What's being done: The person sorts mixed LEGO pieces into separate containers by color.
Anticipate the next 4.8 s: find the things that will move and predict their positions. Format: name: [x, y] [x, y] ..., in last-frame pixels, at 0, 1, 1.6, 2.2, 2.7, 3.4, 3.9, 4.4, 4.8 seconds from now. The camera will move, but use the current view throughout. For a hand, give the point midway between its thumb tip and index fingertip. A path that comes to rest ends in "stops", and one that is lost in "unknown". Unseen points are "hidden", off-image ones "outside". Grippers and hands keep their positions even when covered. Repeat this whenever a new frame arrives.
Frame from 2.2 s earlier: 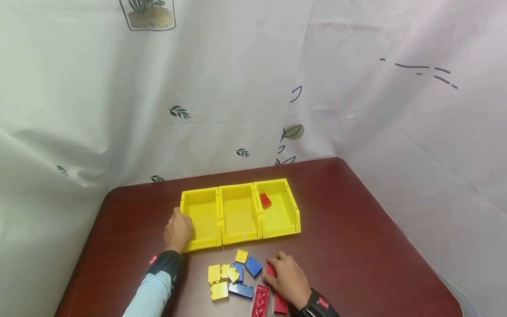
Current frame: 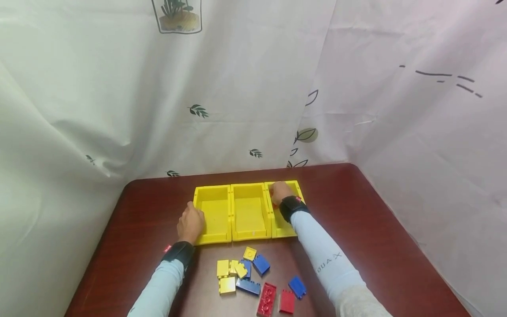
long red brick: [267, 299] [267, 299] [264, 306] [265, 316] [268, 263] [283, 187] [283, 192] [283, 197] [283, 202]
right hand: [270, 200] [256, 254] [262, 315] outside [270, 266] [286, 195] [284, 201] [284, 201] [283, 196]

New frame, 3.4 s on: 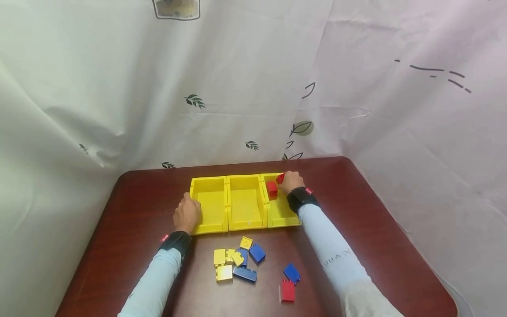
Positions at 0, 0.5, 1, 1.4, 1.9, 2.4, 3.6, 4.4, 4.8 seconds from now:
long red brick: [280, 179] [280, 183] [281, 187] [281, 192] stops
square red brick: [287, 291] [287, 291] [287, 291] [287, 291] [287, 291] hidden [282, 218] hidden hidden
right hand: [282, 188] [279, 194] [280, 194] [279, 189] [274, 232] unknown

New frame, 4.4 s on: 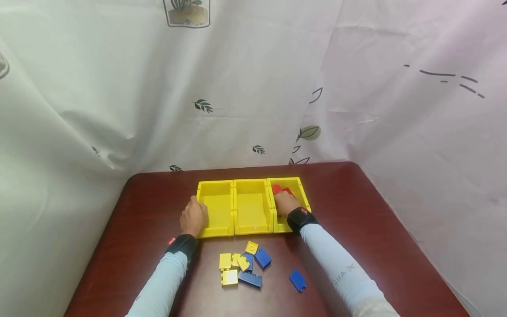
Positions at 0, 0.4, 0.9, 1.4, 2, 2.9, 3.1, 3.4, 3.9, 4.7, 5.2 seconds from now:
square blue brick: [263, 258] [263, 258] [263, 258] [263, 258] [260, 262] [252, 223] [245, 198] hidden hidden [244, 202] [244, 202]
right hand: [273, 210] [272, 209] [274, 208] [259, 243] [258, 268] [248, 226] [243, 203] [243, 198] [243, 202] [239, 193] [237, 259]

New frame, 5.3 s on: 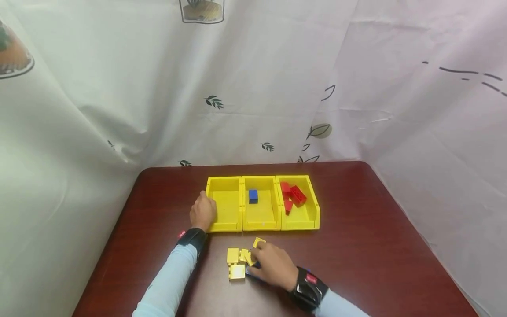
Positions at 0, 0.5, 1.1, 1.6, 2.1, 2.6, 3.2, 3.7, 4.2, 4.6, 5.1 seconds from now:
long blue brick: [252, 273] [255, 274] [260, 289] [255, 195] [250, 186] [250, 185] [250, 185] [252, 189] stops
right hand: [251, 269] [257, 280] [262, 291] [257, 202] [253, 191] [253, 191] [253, 190] [253, 198] [288, 268] [301, 285] [301, 285]

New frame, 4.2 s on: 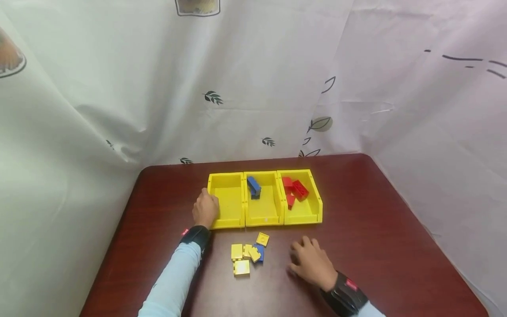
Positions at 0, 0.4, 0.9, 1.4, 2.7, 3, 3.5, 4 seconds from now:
square blue brick: [309, 273] [307, 273] [308, 272] [269, 214] hidden hidden hidden [256, 203]
right hand: [292, 263] [306, 280] [305, 280] [263, 218] [251, 194] [252, 192] [247, 205] [253, 259]

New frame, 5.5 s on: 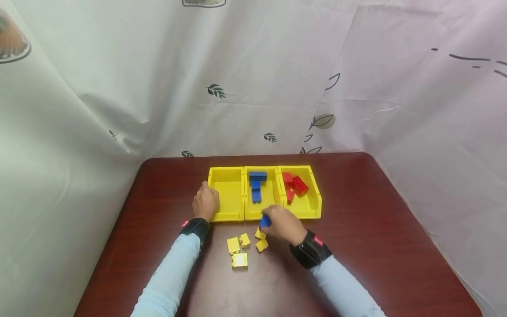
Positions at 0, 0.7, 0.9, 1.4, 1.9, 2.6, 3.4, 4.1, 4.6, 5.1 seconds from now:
square blue brick: [265, 222] [252, 185] [252, 193] stops
square yellow brick: [240, 260] [240, 260] [240, 260] [240, 260] [240, 260] [240, 263] [240, 268] [221, 208] hidden hidden
small yellow brick: [261, 245] [289, 251] stops
right hand: [260, 225] [251, 191] [251, 195] [251, 194] [245, 196] [236, 276] [239, 271] [217, 211] [214, 197] [214, 196]

